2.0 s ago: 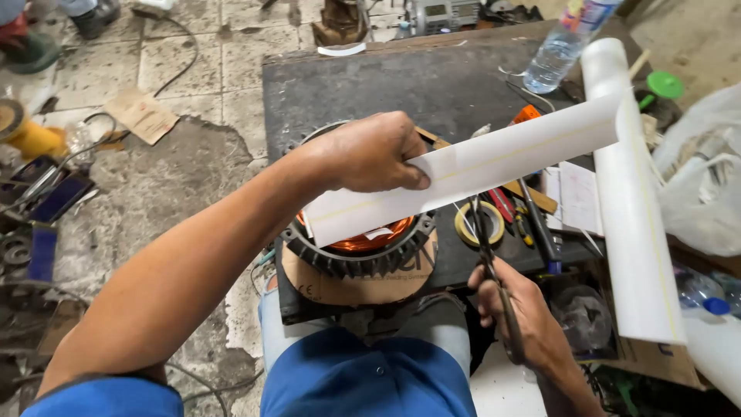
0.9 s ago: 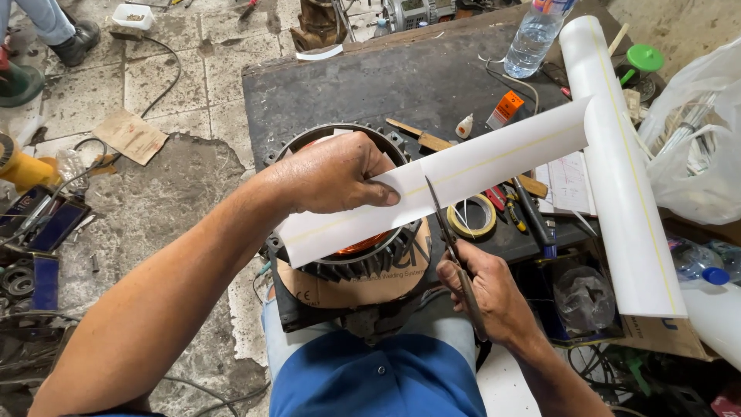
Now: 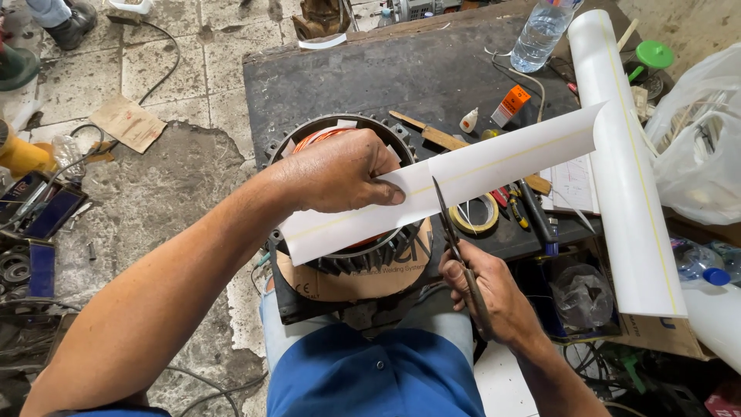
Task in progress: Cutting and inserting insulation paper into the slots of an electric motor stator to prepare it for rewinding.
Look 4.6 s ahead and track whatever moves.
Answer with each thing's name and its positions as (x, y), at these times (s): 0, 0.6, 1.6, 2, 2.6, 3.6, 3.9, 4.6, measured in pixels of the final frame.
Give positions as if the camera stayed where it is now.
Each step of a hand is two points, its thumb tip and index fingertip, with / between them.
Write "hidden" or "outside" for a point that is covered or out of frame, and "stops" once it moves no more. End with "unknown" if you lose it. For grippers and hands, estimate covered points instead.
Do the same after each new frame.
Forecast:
scissors: (461, 257) (456, 258) (459, 249) (493, 221) hidden hidden hidden hidden
long insulation paper strip with yellow line: (492, 163) (491, 164) (472, 187) (437, 238) stops
short white insulation paper pieces: (357, 225) (355, 230) (369, 243) (397, 184) (509, 167) (483, 186) (491, 168) (481, 187)
left hand: (399, 202)/(373, 202) (399, 208)/(382, 216) (412, 230)/(412, 222) (425, 167)/(426, 164) (471, 150)/(458, 116) (344, 135)/(355, 127) stops
right hand: (447, 262)/(440, 279) (441, 272)/(446, 285) (438, 250)/(443, 282) (481, 225)/(499, 245) (494, 201)/(508, 195) (493, 203)/(499, 197) (494, 197)/(522, 168) (490, 208)/(497, 190)

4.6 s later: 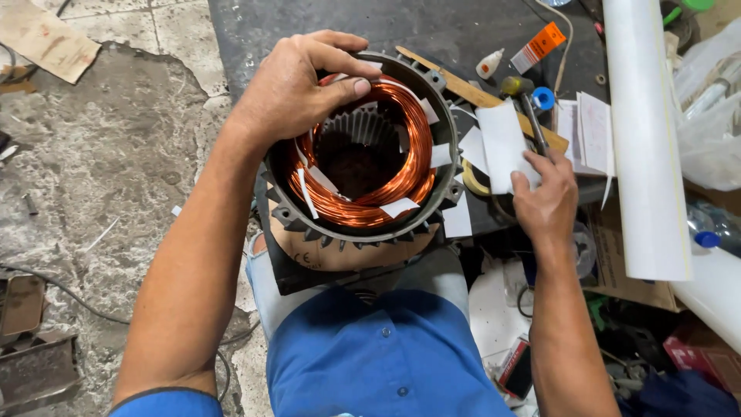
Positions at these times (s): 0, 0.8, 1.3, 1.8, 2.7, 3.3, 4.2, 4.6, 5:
motor stator with copper windings: (361, 151) (362, 151) (376, 154) (369, 154) (370, 145) (363, 142) (378, 136) (377, 139) (371, 137)
long insulation paper strip with yellow line: (456, 215) (501, 165) (547, 57) (514, 66) (509, 61) (503, 52) (518, 66) (512, 70) (504, 53)
short white insulation paper pieces: (507, 147) (512, 156) (515, 161) stops
left hand: (368, 84)/(378, 74) (365, 91)/(374, 78) (296, 24)/(302, 19) (297, 66)/(313, 57) (305, 207)/(306, 153) (303, 203)/(295, 147) (311, 191)/(309, 143) (312, 191)/(308, 146) (309, 193)/(317, 144)
right hand: (520, 174)/(526, 153) (496, 206)/(523, 174) (456, 157)/(495, 107) (457, 161)/(481, 111) (458, 163)/(483, 114) (451, 166)/(476, 116) (454, 173)/(480, 131) (455, 174)/(481, 136) (452, 174)/(480, 126)

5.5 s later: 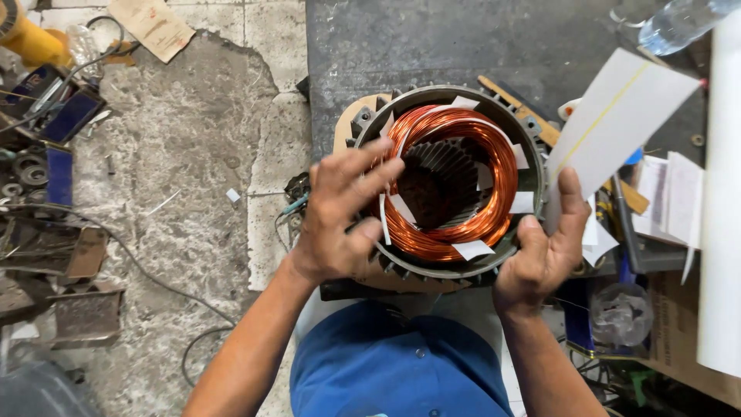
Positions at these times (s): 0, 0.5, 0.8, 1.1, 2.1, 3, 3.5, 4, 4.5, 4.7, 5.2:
motor stator with copper windings: (448, 185) (443, 195) (439, 196) (438, 194) (433, 192) (438, 194) (433, 194) (434, 196) (437, 193) (434, 192) (431, 193)
long insulation paper strip with yellow line: (616, 122) (608, 136) (600, 125) (557, 68) (524, 87) (542, 80) (527, 78) (507, 74) (523, 68) (545, 60) (545, 62)
left hand: (375, 221)/(398, 165) (383, 127)/(405, 91) (370, 135)/(388, 98) (345, 168)/(344, 128) (411, 120)/(423, 115) (448, 126)/(436, 122) (447, 126)/(431, 122) (448, 125)/(425, 119) (447, 127)/(422, 120) stops
right hand: (530, 225)/(570, 173) (537, 222)/(572, 177) (544, 210)/(571, 164) (541, 162)/(551, 112) (523, 157)/(513, 122) (535, 155)/(526, 121) (490, 171)/(519, 123) (485, 172)/(517, 122) (483, 167)/(519, 119) (532, 162)/(534, 116) (537, 154)/(535, 118)

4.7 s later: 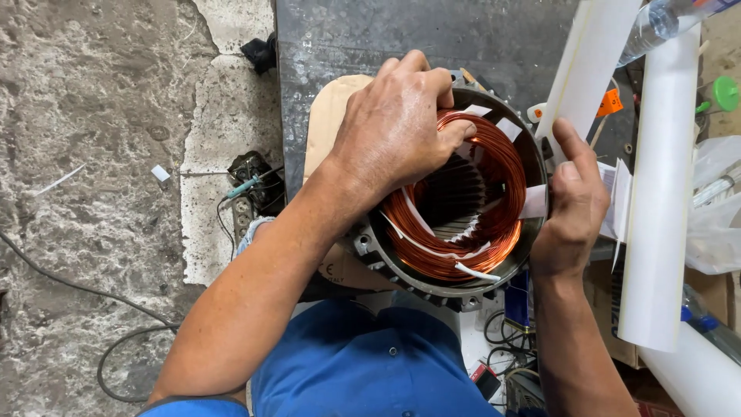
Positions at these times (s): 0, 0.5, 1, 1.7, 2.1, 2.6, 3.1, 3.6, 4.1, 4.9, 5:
motor stator with copper windings: (452, 195) (447, 194) (450, 195) (452, 189) (457, 188) (468, 197) (474, 202) (483, 203) (493, 200) (502, 189) (502, 189)
long insulation paper strip with yellow line: (591, 67) (584, 68) (573, 67) (579, 66) (585, 75) (580, 87) (594, 93) (599, 80) (623, 67) (668, 77) (671, 82)
left hand: (472, 126)/(442, 116) (471, 125)/(440, 114) (473, 126)/(443, 106) (470, 124)/(441, 114) (481, 127)/(452, 112) (484, 127)/(463, 114) (451, 108)/(467, 113) (496, 133)/(486, 115) (488, 128)/(480, 112) (480, 125)/(479, 106) (477, 126)/(478, 109)
right hand: (568, 173)/(561, 123) (569, 164)/(557, 124) (562, 163)/(553, 123) (566, 161)/(553, 122) (572, 165)/(557, 124) (526, 174)/(557, 125) (535, 177)/(569, 128) (538, 181)/(572, 128) (589, 171)/(587, 126) (615, 178)/(612, 129) (614, 179)/(616, 132)

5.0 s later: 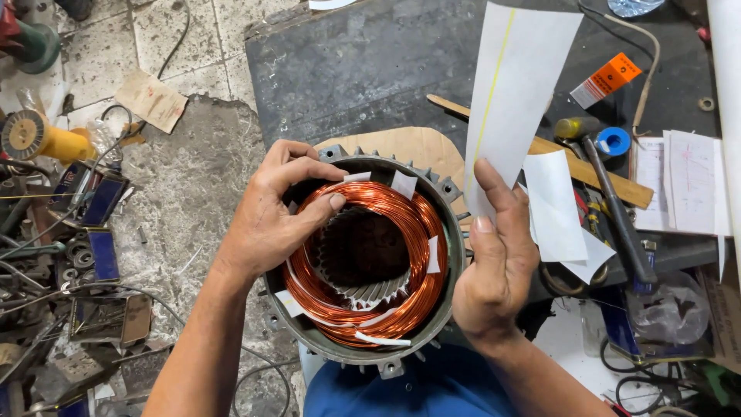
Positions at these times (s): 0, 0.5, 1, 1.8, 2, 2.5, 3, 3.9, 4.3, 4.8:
motor stator with copper windings: (365, 257) (355, 263) (353, 264) (358, 257) (357, 256) (353, 262) stops
long insulation paper strip with yellow line: (516, 98) (492, 101) (470, 111) (453, 114) (451, 111) (455, 110) stops
left hand: (341, 197)/(344, 178) (336, 200)/(340, 183) (328, 200)/(336, 189) (329, 198)/(332, 184) (328, 198)/(330, 184) (325, 201)/(332, 184) (331, 201)/(333, 184) (334, 201)/(335, 184) (315, 199)/(325, 184) (321, 217)/(328, 189)
right hand: (484, 223)/(484, 165) (471, 223)/(470, 166) (461, 225)/(459, 166) (456, 221)/(452, 163) (454, 219)/(453, 164) stops

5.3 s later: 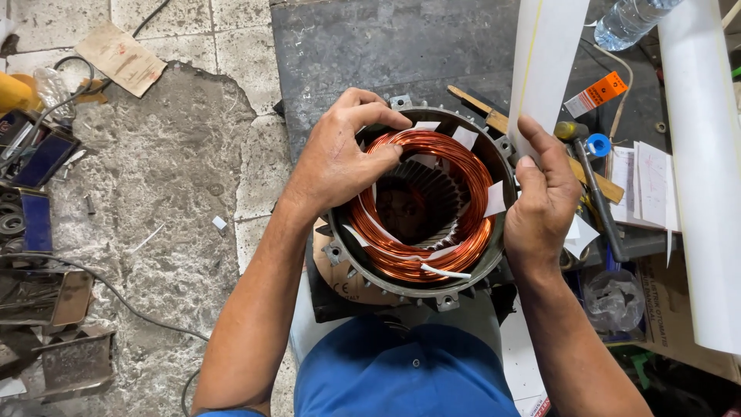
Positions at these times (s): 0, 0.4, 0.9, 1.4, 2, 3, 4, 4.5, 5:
motor stator with copper windings: (419, 206) (423, 205) (426, 205) (426, 204) (420, 209) (419, 215) (403, 208) stops
long insulation paper strip with yellow line: (545, 67) (547, 78) (547, 79) (546, 75) (537, 79) (555, 110) (468, 69) stops
left hand: (397, 154)/(407, 128) (393, 152)/(411, 127) (397, 157)/(413, 126) (395, 137)/(412, 123) (392, 140)/(408, 126) (400, 155)/(401, 129) (358, 200)/(348, 156) (350, 196)/(339, 155) (353, 194)/(347, 152)
right hand: (525, 163)/(525, 118) (528, 163)/(528, 116) (530, 163)/(528, 115) (532, 163)/(528, 115) (527, 165)/(521, 117) (510, 198)/(529, 158) (462, 150)/(477, 111) (467, 148)/(481, 114) (468, 147)/(480, 115)

